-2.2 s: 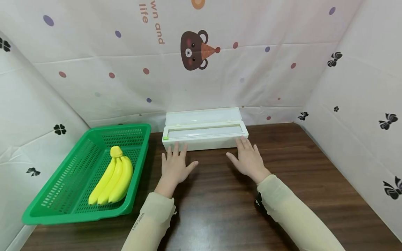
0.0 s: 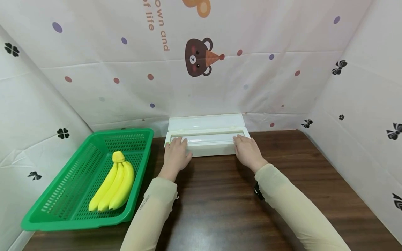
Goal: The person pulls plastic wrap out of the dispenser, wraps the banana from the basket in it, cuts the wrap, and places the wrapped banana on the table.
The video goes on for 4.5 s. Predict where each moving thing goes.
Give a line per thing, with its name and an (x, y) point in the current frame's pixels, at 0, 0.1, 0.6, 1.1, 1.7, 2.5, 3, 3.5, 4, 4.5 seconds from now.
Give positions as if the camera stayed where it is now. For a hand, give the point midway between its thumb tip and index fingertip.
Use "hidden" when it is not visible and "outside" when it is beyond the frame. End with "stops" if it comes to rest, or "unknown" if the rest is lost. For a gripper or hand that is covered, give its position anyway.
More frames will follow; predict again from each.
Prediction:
left hand: (189, 146) (190, 146) (188, 145) (184, 145) (183, 141) stops
right hand: (237, 142) (236, 141) (237, 142) (237, 142) (238, 142) (237, 139) (236, 136) (236, 135) stops

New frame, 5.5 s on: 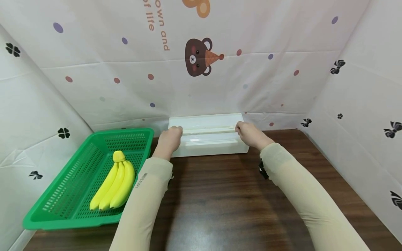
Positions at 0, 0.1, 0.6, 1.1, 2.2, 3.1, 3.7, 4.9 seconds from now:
left hand: (180, 136) (180, 136) (180, 134) (180, 131) (179, 127) stops
right hand: (238, 130) (238, 130) (239, 130) (240, 127) (241, 124) (239, 130) (234, 139) (232, 138)

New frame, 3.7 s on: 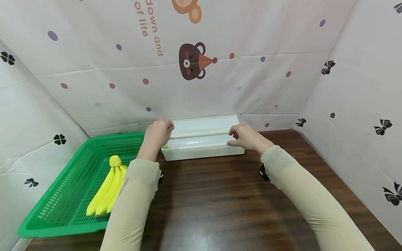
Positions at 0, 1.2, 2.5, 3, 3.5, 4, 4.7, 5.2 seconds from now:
right hand: (230, 141) (227, 140) (235, 125) (235, 124) (235, 123) (237, 121) (238, 122) (238, 126)

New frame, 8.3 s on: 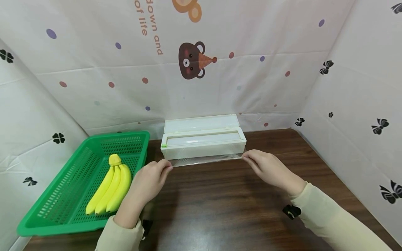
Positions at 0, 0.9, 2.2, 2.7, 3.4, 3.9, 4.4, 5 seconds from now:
clear plastic wrap: (205, 152) (206, 159) (206, 163) (206, 165) (206, 166) (207, 168) (206, 171) (206, 173)
left hand: (171, 170) (173, 185) (175, 194) (175, 197) (175, 201) (174, 205) (174, 209) (174, 213)
right hand: (246, 161) (246, 175) (246, 184) (246, 187) (246, 190) (247, 194) (247, 199) (248, 204)

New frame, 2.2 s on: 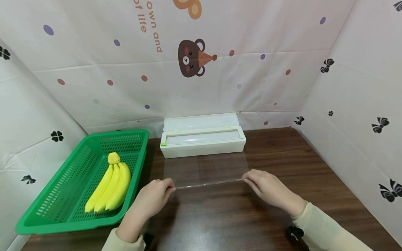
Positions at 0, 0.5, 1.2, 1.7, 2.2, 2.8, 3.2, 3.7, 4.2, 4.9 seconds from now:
clear plastic wrap: (205, 162) (206, 163) (206, 165) (206, 167) (206, 169) (206, 172) (206, 173) (207, 176) (207, 178) (207, 181)
left hand: (175, 193) (175, 196) (174, 199) (174, 203) (174, 208) (174, 211) (174, 214) (174, 219) (174, 224) (173, 229)
right hand: (245, 182) (245, 185) (246, 188) (246, 192) (247, 198) (247, 202) (248, 206) (250, 212) (250, 218) (251, 223)

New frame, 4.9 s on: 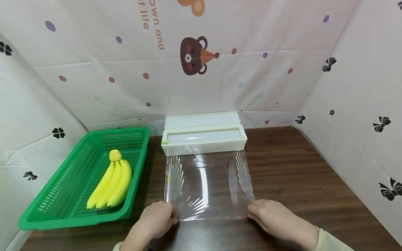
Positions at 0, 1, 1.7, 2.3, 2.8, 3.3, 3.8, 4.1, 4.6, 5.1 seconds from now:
left hand: (175, 226) (175, 230) (174, 230) (172, 227) (169, 229) (168, 229) (168, 232) (171, 233) (173, 227) (176, 204)

